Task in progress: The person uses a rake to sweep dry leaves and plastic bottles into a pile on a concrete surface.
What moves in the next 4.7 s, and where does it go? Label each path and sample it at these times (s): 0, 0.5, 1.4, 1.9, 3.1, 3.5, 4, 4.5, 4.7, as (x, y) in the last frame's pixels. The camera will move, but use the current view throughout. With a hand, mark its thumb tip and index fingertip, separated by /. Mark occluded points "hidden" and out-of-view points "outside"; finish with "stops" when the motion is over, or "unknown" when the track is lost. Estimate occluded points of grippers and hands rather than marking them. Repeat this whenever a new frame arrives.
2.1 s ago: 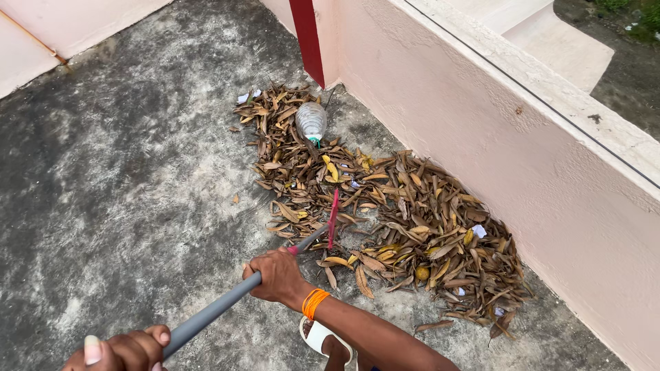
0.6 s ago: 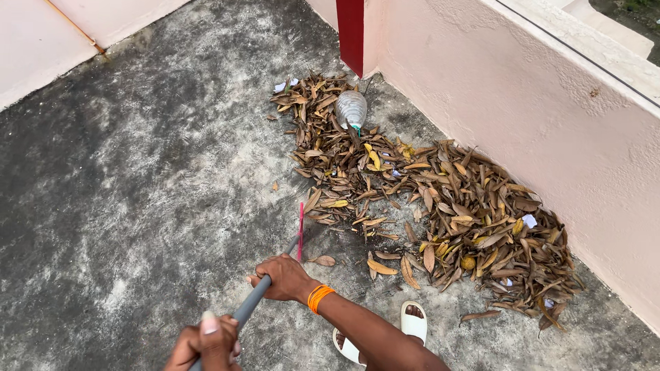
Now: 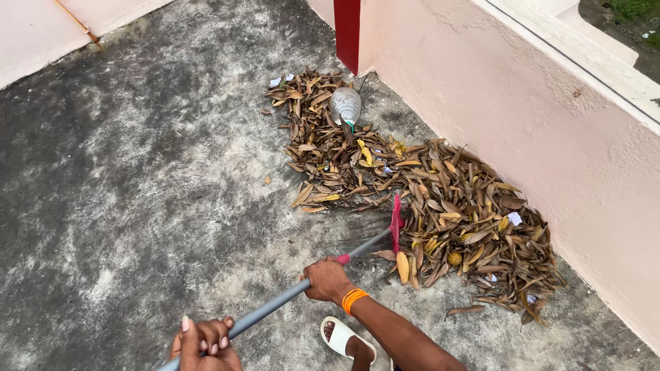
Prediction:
grey and pink long-handled rake: (296, 290) (318, 276) (337, 291) (291, 308) (317, 336) (303, 341) (320, 364) outside outside
pile of dry leaves: (423, 199) (449, 194) (449, 194) (449, 194) (451, 212) (470, 242) (459, 249) (438, 190) (438, 190)
left hand: (181, 320)/(199, 347) (301, 319)/(311, 339) outside (277, 333)/(295, 351) outside outside outside outside outside
right hand: (303, 284)/(311, 286) (300, 270)/(316, 273) (314, 281)/(333, 285) (273, 313)/(288, 302) (301, 325)/(323, 327) (279, 328)/(303, 325) (315, 341)/(333, 346) (320, 364)/(341, 360) (361, 368)/(378, 364)

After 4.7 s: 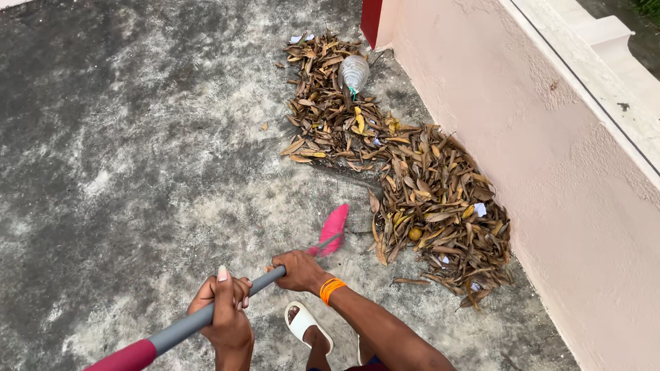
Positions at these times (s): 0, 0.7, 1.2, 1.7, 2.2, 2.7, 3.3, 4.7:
grey and pink long-handled rake: (268, 277) (292, 309) (314, 330) outside outside outside outside (317, 234)
pile of dry leaves: (404, 170) (404, 170) (456, 210) (508, 293) (560, 287) (399, 171) stops
left hand: (222, 269)/(233, 297) (236, 347)/outside (236, 359)/outside outside outside outside outside (302, 224)/(312, 248)
right hand: (268, 268)/(284, 270) (268, 302)/(293, 302) (316, 322)/(322, 321) outside outside outside outside (310, 228)/(325, 228)

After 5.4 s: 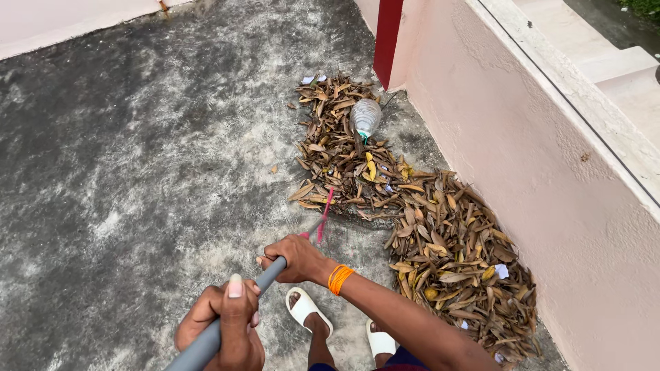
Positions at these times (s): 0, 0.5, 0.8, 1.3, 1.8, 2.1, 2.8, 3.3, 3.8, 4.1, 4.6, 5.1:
grey and pink long-handled rake: (277, 266) (200, 184) (211, 183) (179, 156) (191, 166) (186, 151) (230, 188) (253, 206) (258, 185) (262, 192) (268, 198) (266, 188)
pile of dry leaves: (415, 218) (415, 218) (415, 218) (415, 218) (316, 135) (305, 122) (346, 138) (391, 160) (398, 150) (398, 150) (407, 151) (413, 161)
left hand: (232, 282)/(239, 317) (179, 185)/(176, 206) (187, 172)/(186, 190) (131, 158)/(129, 181) (138, 139)/(135, 162) (141, 146)/(138, 168) (191, 167)/(192, 189) (188, 180)/(195, 203) (188, 167)/(197, 196) (236, 167)/(238, 191) (176, 162)/(183, 189) (239, 167)/(240, 188)
right hand: (263, 264)/(285, 263) (197, 188)/(214, 189) (219, 190)/(231, 187) (177, 159)/(195, 167) (202, 169)/(215, 181) (185, 153)/(202, 165) (238, 195)/(249, 200) (269, 217)/(272, 217) (250, 195)/(265, 201) (259, 199)/(274, 201) (280, 211)/(284, 214) (261, 194)/(276, 197)

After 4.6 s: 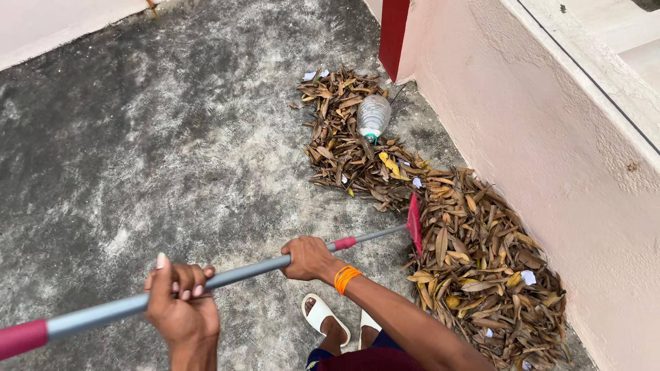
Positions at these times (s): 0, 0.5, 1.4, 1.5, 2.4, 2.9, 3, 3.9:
grey and pink long-handled rake: (273, 265) (270, 255) (278, 252) (286, 248) (295, 231) (331, 232) (321, 225) (305, 178)
pile of dry leaves: (435, 216) (441, 218) (441, 218) (441, 218) (441, 218) (456, 201) (451, 196) (416, 159)
left hand: (160, 260)/(172, 293) (236, 256)/(240, 285) (167, 266)/(183, 303) (221, 257)/(229, 291) (178, 231)/(202, 269) (294, 217)/(302, 243) (273, 207)/(282, 233) (257, 139)/(259, 164)
right hand: (288, 266)/(293, 267) (265, 249)/(281, 249) (273, 248)/(290, 254) (277, 241)/(298, 249) (291, 223)/(307, 235) (341, 216)/(349, 223) (337, 220)/(341, 223) (327, 185)/(330, 188)

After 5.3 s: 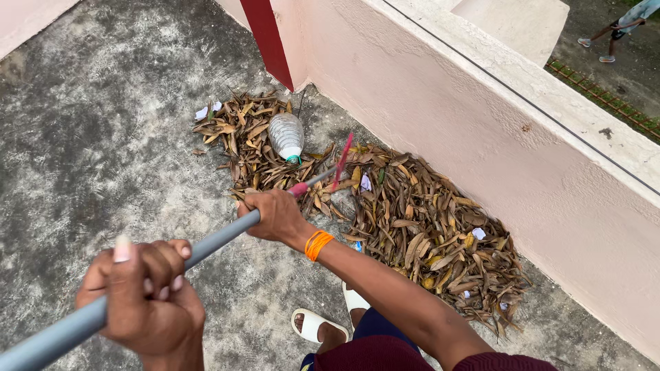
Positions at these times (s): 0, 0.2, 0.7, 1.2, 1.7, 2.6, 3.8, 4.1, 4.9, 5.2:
grey and pink long-handled rake: (247, 222) (274, 229) (246, 239) (275, 241) (251, 233) (257, 228) (236, 262) (244, 275) (243, 264) (256, 264)
pile of dry leaves: (392, 210) (392, 210) (394, 212) (396, 213) (403, 211) (403, 211) (394, 220) (392, 219) (399, 227) (404, 226)
left hand: (125, 251)/(148, 291) (233, 237)/(245, 265) (88, 270)/(128, 306) (222, 237)/(238, 262) (128, 275)/(158, 309) (139, 277)/(175, 304) (188, 269)/(201, 303) (190, 289)/(202, 318) (187, 285)/(208, 316) (182, 262)/(205, 287)
right hand: (244, 212)/(260, 221) (273, 217)/(283, 220) (247, 229)/(260, 237) (294, 234)/(295, 230) (248, 225)/(260, 229) (253, 215)/(269, 223) (233, 253)/(253, 254) (258, 266)/(263, 266) (240, 250)/(261, 251) (280, 255)/(283, 254)

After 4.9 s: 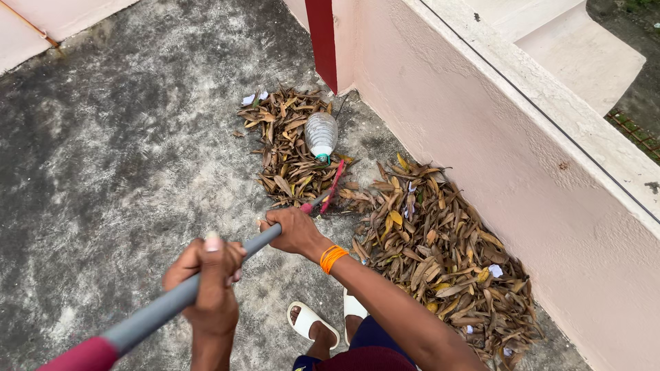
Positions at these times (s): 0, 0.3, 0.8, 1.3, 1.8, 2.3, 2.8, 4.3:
grey and pink long-handled rake: (263, 238) (274, 243) (267, 231) (283, 245) (251, 244) (271, 228) (295, 236) (229, 260)
pile of dry leaves: (420, 231) (424, 234) (430, 231) (431, 229) (438, 226) (442, 228) (440, 223) (431, 238)
left hand: (212, 241)/(225, 274) (210, 223)/(226, 251) (203, 225)/(218, 259) (220, 225)/(227, 250) (68, 234)/(86, 268) (177, 224)/(186, 263) (214, 220)/(219, 246) (8, 287)/(4, 327)
right hand: (261, 227)/(280, 233) (298, 241)/(301, 241) (267, 223)/(286, 228) (303, 242)/(305, 240) (261, 245)/(272, 245) (263, 223)/(279, 231) (312, 235)/(319, 232) (227, 261)/(244, 261)

